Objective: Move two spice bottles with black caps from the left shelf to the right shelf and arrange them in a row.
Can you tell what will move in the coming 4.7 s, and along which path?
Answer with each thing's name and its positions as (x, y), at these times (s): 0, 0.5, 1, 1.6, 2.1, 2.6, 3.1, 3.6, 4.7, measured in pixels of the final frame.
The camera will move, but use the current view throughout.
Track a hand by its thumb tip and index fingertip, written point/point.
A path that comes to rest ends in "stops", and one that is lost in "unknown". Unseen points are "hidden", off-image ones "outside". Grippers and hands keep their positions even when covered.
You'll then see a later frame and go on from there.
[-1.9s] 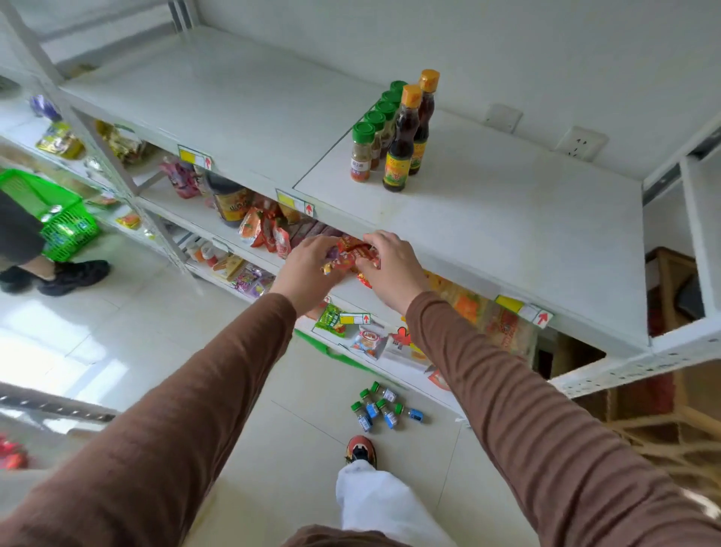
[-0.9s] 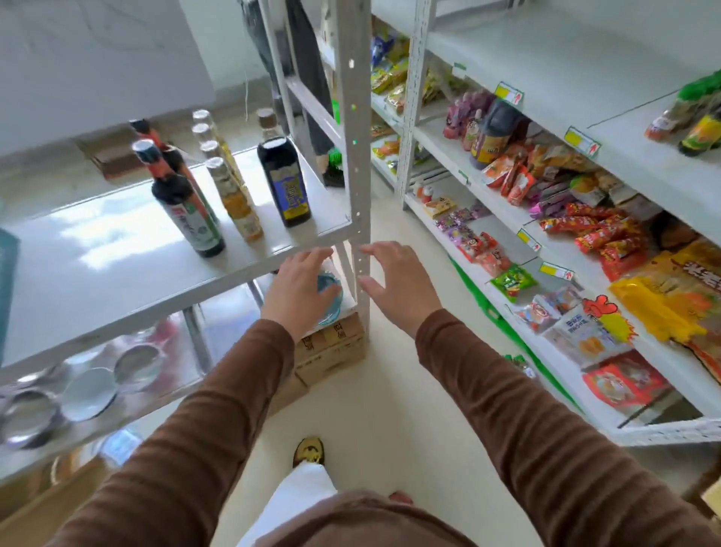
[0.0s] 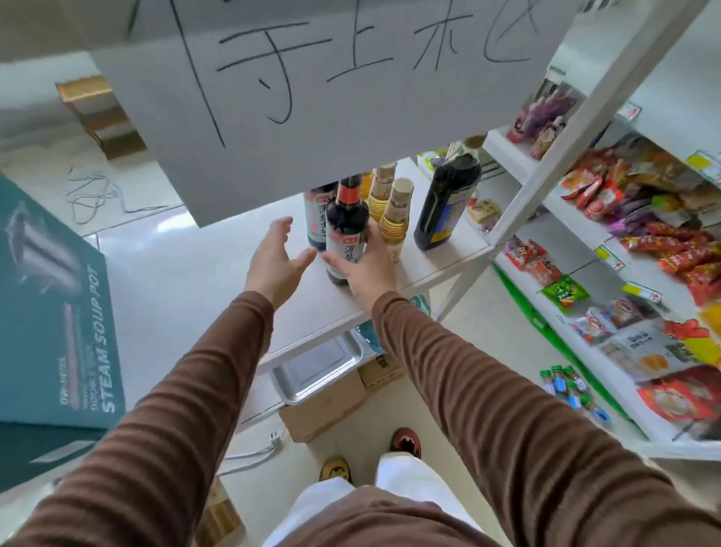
black-capped soy sauce bottle: (347, 231) (375, 243) (474, 265) outside outside outside outside outside outside
black-capped soy sauce bottle: (319, 210) (326, 209) (361, 238) outside outside outside outside outside outside
left hand: (315, 250)/(291, 222) (342, 209)/(327, 200) (384, 259)/(366, 232) outside outside outside outside outside outside
right hand: (322, 255)/(355, 217) (347, 263)/(375, 242) (442, 281)/(468, 263) outside outside outside outside outside outside

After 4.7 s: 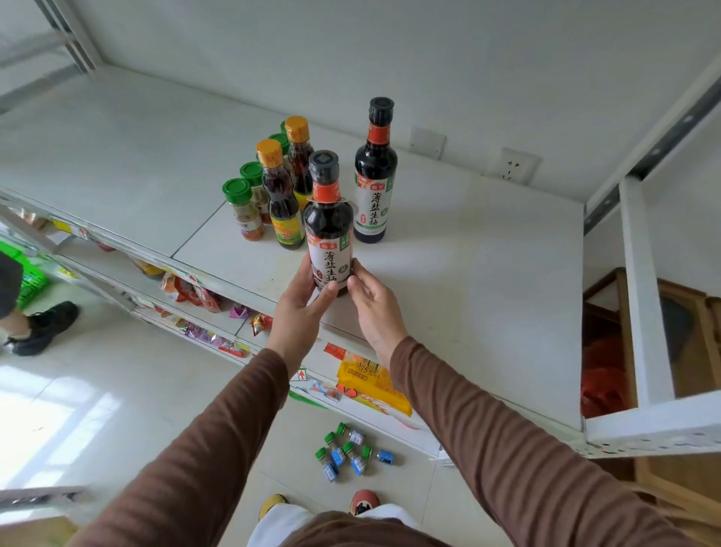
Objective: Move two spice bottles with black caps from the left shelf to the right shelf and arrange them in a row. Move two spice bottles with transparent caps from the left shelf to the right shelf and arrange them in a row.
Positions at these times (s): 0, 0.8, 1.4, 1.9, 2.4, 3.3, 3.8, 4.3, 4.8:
black-capped soy sauce bottle: (329, 229) (342, 201) (341, 207) stops
left hand: (337, 286)/(323, 249) (343, 266)/(324, 234) (160, 436)/(153, 386) outside outside outside outside outside outside
right hand: (349, 279)/(348, 260) (345, 262)/(350, 245) (187, 434)/(196, 388) outside outside outside outside outside outside

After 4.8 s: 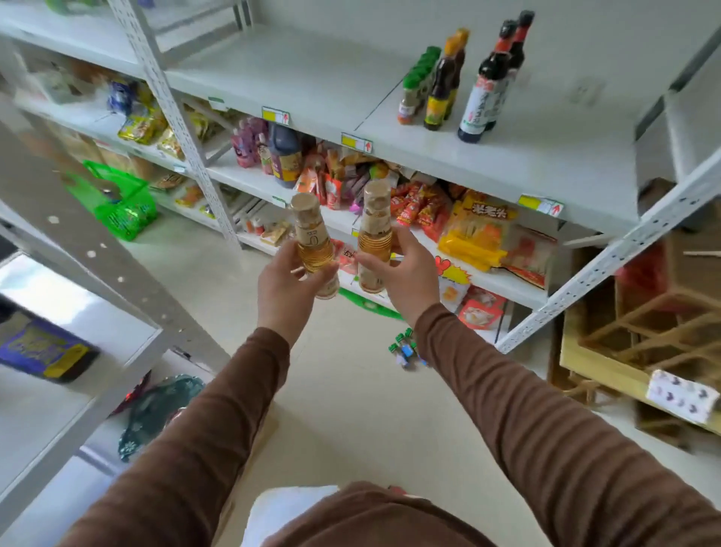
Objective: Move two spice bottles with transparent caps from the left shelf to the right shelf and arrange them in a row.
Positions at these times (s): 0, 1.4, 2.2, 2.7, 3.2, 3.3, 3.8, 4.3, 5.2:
small clear-capped bottle of golden liquid: (374, 237) (552, 102) (543, 99) (545, 81) (553, 74) stops
small clear-capped bottle of golden liquid: (315, 247) (520, 122) (519, 122) (520, 122) (520, 121) (520, 120) (529, 96) stops
left hand: (335, 267)/(321, 245) (533, 129)/(523, 118) (529, 140)/(522, 124) (528, 141)/(522, 124) (527, 141)/(520, 125) (525, 139)/(519, 125) (534, 115)/(526, 106) (532, 115)/(520, 109) (413, 209)/(401, 195)
right hand: (354, 252)/(373, 235) (535, 116)/(547, 107) (522, 134)/(532, 126) (525, 114)/(534, 109) (533, 135)/(524, 134) (529, 137)/(521, 132) (533, 113)/(528, 111) (537, 108)/(531, 107) (426, 211)/(424, 186)

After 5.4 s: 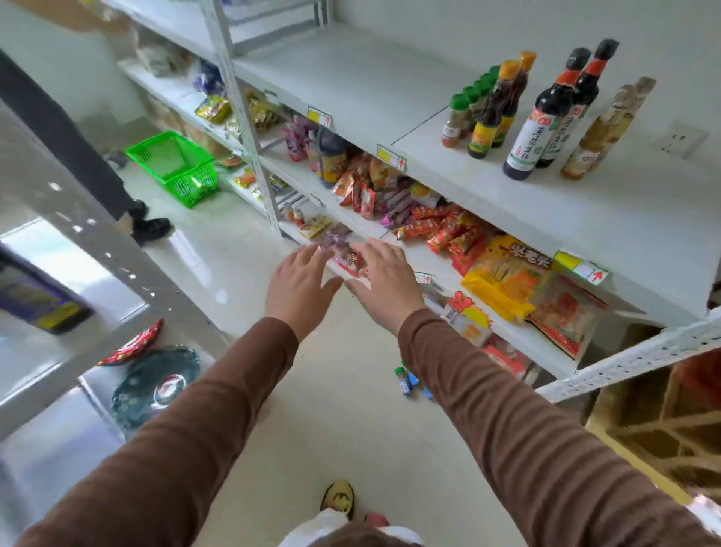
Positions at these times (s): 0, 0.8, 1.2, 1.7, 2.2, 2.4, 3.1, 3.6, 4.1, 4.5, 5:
small clear-capped bottle of golden liquid: hidden outside outside outside outside outside outside (258, 289) (493, 214) (567, 176) (601, 149)
small clear-capped bottle of golden liquid: hidden outside hidden hidden hidden outside outside (177, 290) (432, 207) (517, 169) (564, 163)
left hand: (339, 277)/(329, 253) outside outside outside outside outside outside (209, 309)/(199, 284) (442, 233)/(438, 211) (525, 192)/(522, 174) (570, 182)/(563, 165)
right hand: (348, 276)/(354, 243) (9, 395)/(1, 353) outside outside outside outside outside (237, 302)/(260, 288) (469, 221)/(491, 216) (542, 185)/(560, 184) (576, 159)/(595, 155)

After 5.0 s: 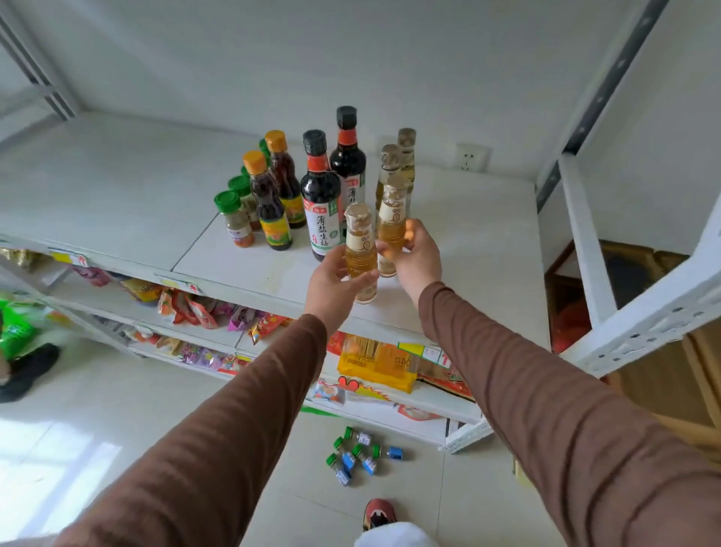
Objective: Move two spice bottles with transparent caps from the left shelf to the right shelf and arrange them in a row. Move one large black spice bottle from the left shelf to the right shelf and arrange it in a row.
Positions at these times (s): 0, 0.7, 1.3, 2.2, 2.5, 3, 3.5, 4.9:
small clear-capped bottle of golden liquid: (391, 227) (388, 220) (384, 210) stops
small clear-capped bottle of golden liquid: (360, 255) (366, 244) (366, 244) (372, 234) stops
left hand: (377, 273)/(363, 252) (382, 268)/(367, 243) (376, 279)/(363, 250) (363, 293)/(368, 250) (363, 293)/(366, 250) (345, 309)/(339, 277) (244, 456)/(234, 406) outside
right hand: (373, 242)/(390, 233) (377, 262)/(393, 241) (375, 253)/(392, 237) (385, 277)/(382, 259) (386, 277)/(383, 259) (378, 304)/(385, 284) (286, 444)/(289, 402) outside

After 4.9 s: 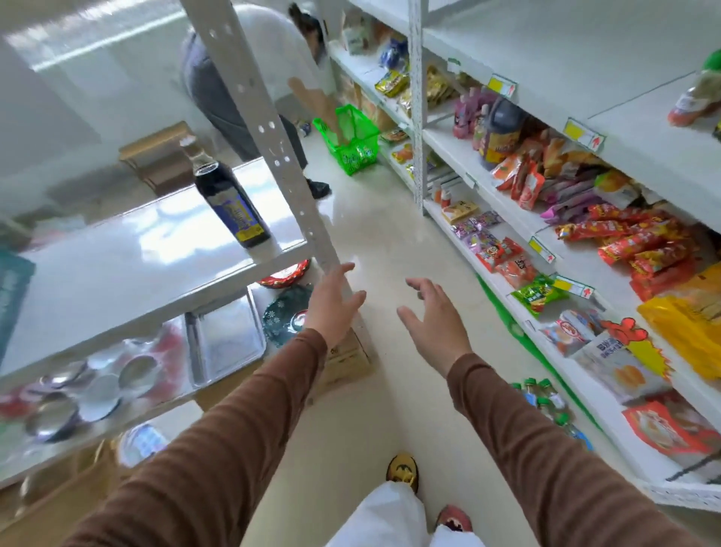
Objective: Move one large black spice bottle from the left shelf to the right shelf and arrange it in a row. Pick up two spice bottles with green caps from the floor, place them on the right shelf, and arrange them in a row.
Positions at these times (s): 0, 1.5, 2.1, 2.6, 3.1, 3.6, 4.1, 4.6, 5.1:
large dark bottle with blue label: (229, 201) (251, 209) outside outside outside outside outside hidden hidden
left hand: (363, 293)/(355, 268) (268, 261)/(253, 226) outside outside outside outside outside (575, 332)/(577, 308) (521, 384)/(516, 367)
right hand: (402, 307)/(407, 282) (247, 220)/(265, 194) outside outside outside outside outside (623, 353)/(636, 349) (548, 395)/(560, 391)

